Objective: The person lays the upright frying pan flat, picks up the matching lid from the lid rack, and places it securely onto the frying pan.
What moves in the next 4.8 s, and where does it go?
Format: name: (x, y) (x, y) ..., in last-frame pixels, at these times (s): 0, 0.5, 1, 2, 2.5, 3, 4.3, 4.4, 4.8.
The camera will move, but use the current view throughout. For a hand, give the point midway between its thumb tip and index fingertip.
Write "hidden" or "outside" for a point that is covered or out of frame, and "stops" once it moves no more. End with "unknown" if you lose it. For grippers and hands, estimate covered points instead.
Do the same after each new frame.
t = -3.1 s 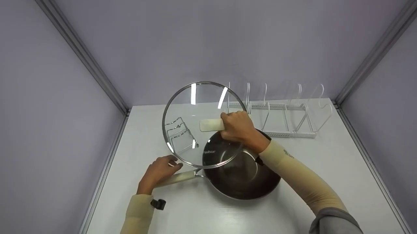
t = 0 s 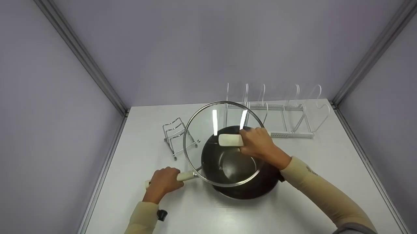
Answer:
glass pan lid with cream handle: (225, 144) (227, 148) (230, 150) (234, 154) (235, 156) (236, 156) stops
right hand: (244, 142) (248, 144) (251, 147) (252, 150) (252, 150) (255, 152) stops

